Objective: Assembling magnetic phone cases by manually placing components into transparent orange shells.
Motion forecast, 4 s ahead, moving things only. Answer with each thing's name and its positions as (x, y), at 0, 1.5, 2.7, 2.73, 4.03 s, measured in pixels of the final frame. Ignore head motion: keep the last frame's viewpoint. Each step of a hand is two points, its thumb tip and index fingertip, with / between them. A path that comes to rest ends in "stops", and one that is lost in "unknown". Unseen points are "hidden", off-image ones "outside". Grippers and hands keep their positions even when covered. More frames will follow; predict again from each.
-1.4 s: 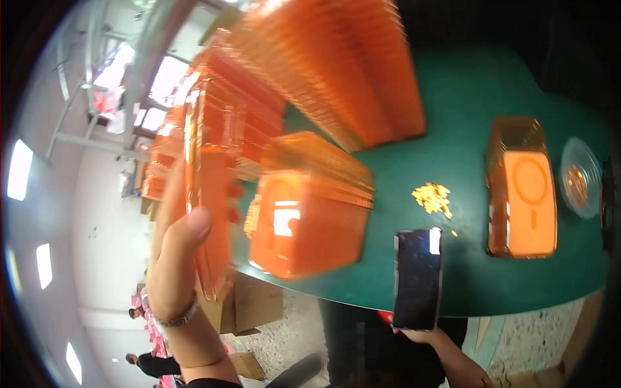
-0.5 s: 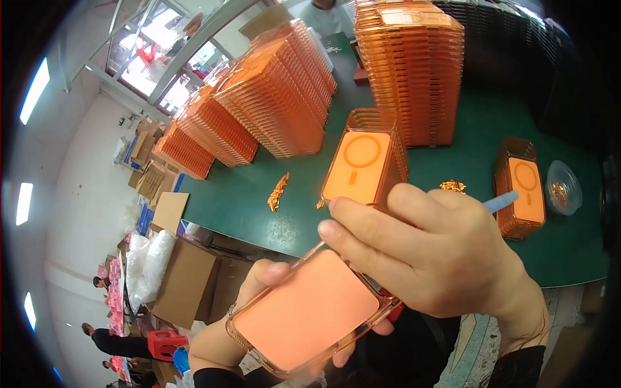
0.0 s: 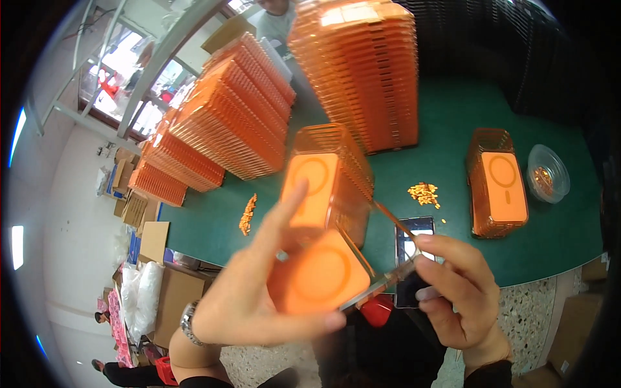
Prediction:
orange magnetic phone case: (335, 267) (295, 155) (367, 162) stops
orange magnetic phone case: (503, 178) (503, 178) (503, 178) (503, 178) (347, 329)
light blue pen-like tool: (425, 291) (488, 301) (538, 275) (539, 275) (474, 228)
left hand: (334, 316)/(310, 185) (336, 196)/(272, 122) (399, 196)/(373, 96) (432, 197)/(404, 96) (329, 310)/(325, 292)
right hand: (415, 292)/(407, 262) (505, 273)/(462, 269) (558, 246)/(545, 239) (557, 245)/(543, 238) (459, 221)/(461, 216)

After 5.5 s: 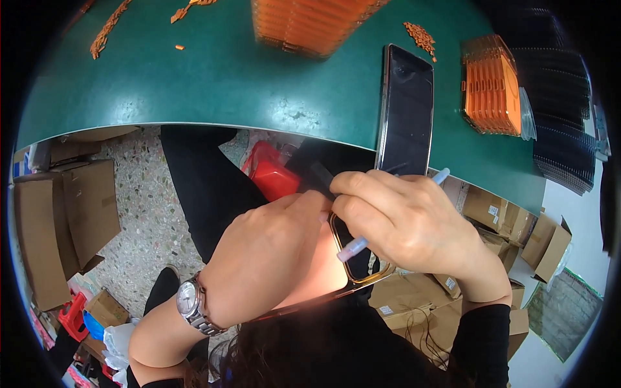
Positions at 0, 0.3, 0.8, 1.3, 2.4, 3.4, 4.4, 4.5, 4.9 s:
orange magnetic phone case: (320, 267) (320, 277) (306, 282) (279, 267) (237, 274) (273, 250) (250, 248) (251, 247) (272, 255)
light blue pen-like tool: (393, 215) (393, 233) (359, 246) (345, 226) (315, 244) (215, 55) (257, 212) (281, 209) (310, 209)
left hand: (315, 222)/(305, 222) (318, 234)/(309, 235) (306, 243)/(297, 243) (287, 234)/(273, 235) (255, 252)/(247, 238) (253, 228)/(256, 223) (228, 219)/(232, 218) (233, 222)/(236, 220) (257, 226)/(256, 224)
right hand: (357, 223)/(351, 208) (355, 237)/(360, 228) (338, 243)/(328, 227) (307, 235)/(301, 206) (293, 255)/(273, 222) (205, 54)/(202, 41) (238, 215)/(234, 206) (261, 214)/(262, 205) (278, 225)/(284, 215)

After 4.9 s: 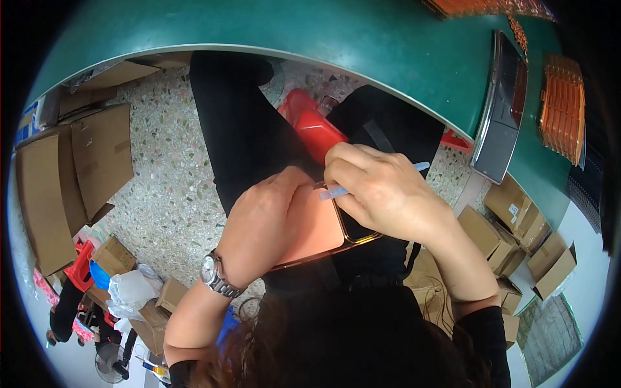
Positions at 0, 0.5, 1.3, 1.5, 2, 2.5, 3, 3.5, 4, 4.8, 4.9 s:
orange magnetic phone case: (315, 225) (308, 220) (306, 212) (296, 204) (298, 190) (300, 192) (293, 197) (318, 218) (323, 221) (322, 215) (320, 217)
light blue pen-like tool: (374, 181) (365, 177) (365, 180) (278, 183) outside outside outside (380, 177) (374, 181) (380, 186) (378, 185)
left hand: (306, 192)/(303, 188) (303, 187)/(291, 187) (297, 184)/(291, 183) (289, 179)/(290, 175) (285, 168)/(291, 161) (285, 168)/(289, 161) (270, 174)/(275, 168) (305, 184)/(302, 181) (315, 187)/(307, 186) (315, 188)/(309, 188) (307, 189)/(303, 186)
right hand: (332, 194)/(342, 184) (330, 187)/(328, 174) (319, 185)/(321, 163) (225, 190)/(219, 124) outside unknown

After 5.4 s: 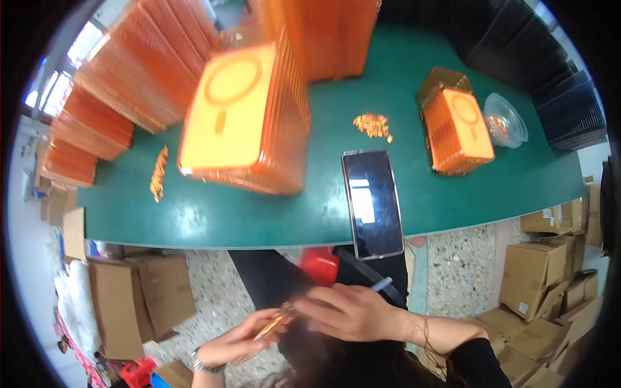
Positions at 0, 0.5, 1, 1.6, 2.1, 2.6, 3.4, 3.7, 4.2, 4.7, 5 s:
orange magnetic phone case: (266, 330) (226, 74) (257, 77) stops
orange magnetic phone case: (467, 116) (467, 116) (467, 116) (466, 116) (325, 285) (305, 288) (306, 287) (305, 287) (278, 301) (317, 319) (320, 317)
light blue pen-like tool: (354, 299) (496, 194) (492, 189) (496, 188) (504, 183) (218, 261) (186, 184) (186, 189) (250, 290) (331, 282) (333, 281)
small orange button piece: hidden hidden hidden hidden hidden hidden (176, 195) (175, 197) (233, 288) (305, 294) (309, 292)
left hand: (262, 341)/(277, 312) (277, 68)/(212, 17) (421, 145)/(404, 4) (479, 124)/(460, 50) (312, 294)/(312, 262) (282, 279)/(287, 274) (282, 277)/(285, 272) (282, 278)/(285, 273) (251, 288)/(254, 287) (295, 298)/(295, 296) (298, 296)/(299, 298)
right hand: (317, 326)/(304, 302) (491, 184)/(492, 180) (487, 180)/(492, 177) (489, 178)/(494, 177) (499, 177)/(500, 171) (209, 257)/(204, 247) (177, 188)/(178, 183) (176, 194)/(178, 189) (244, 290)/(234, 284) (315, 295)/(314, 288) (320, 293)/(316, 285)

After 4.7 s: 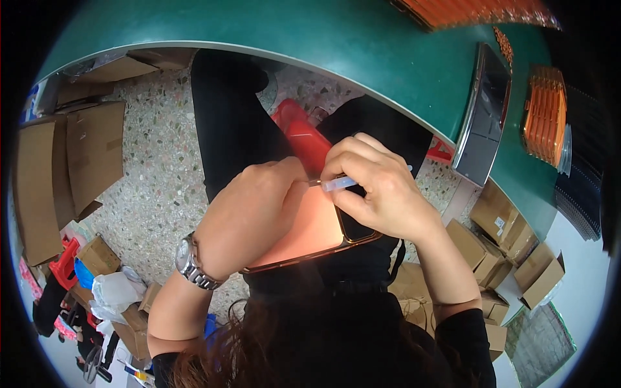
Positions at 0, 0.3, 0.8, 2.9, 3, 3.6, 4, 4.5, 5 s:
orange magnetic phone case: (312, 225) (319, 221) (312, 220) (296, 218) (296, 219) (287, 216) (276, 219) (296, 216) (300, 212)
light blue pen-like tool: (365, 178) (365, 177) (366, 180) (315, 19) (313, 20) (310, 7) (342, 180) (355, 167) (364, 175)
left hand: (296, 185)/(294, 181) (302, 183)/(299, 185) (303, 189)/(297, 185) (289, 195)/(293, 187) (290, 196)/(292, 188) (281, 184)/(284, 177) (271, 178)/(271, 167) (286, 179)/(283, 176) (300, 182)/(290, 179)
right hand: (332, 188)/(334, 178) (336, 187)/(336, 174) (330, 190)/(330, 174) (306, 21)/(307, 5) (305, 20)/(310, 5) (296, 8)/(310, 11) (291, 188)/(298, 165) (318, 176)/(318, 161) (330, 182)/(326, 162)

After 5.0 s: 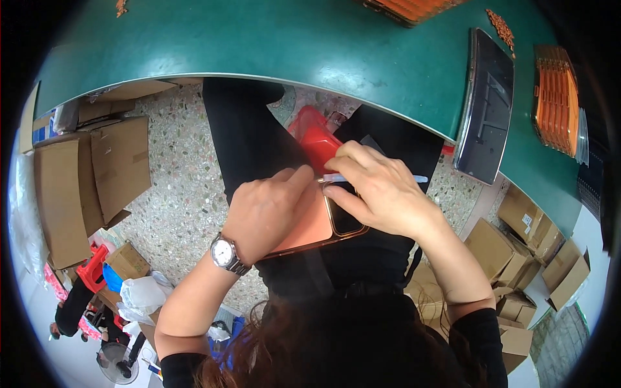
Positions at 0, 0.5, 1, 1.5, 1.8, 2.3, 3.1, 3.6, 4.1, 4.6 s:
orange magnetic phone case: (309, 217) (317, 217) (313, 219) (327, 221) (331, 218) (327, 221) (334, 234) (331, 235) (317, 225) (318, 229)
light blue pen-like tool: (373, 178) (376, 191) (414, 240) (514, 92) (519, 96) (519, 84) (400, 206) (389, 204) (398, 206) (395, 214)
left hand: (310, 188)/(300, 186) (319, 192)/(307, 191) (317, 193)/(325, 183) (336, 197)/(338, 193) (335, 194)/(339, 188) (332, 207)/(342, 194) (337, 201)/(337, 195) (331, 203)/(327, 199) (335, 199)/(323, 196) (335, 205)/(329, 204)
right hand: (339, 187)/(335, 168) (333, 197)/(335, 183) (382, 240)/(374, 199) (512, 87)/(511, 62) (514, 85)/(513, 75) (511, 76)/(508, 81) (364, 211)/(368, 197) (361, 204)/(358, 190) (356, 208)/(355, 176) (354, 213)/(358, 194)

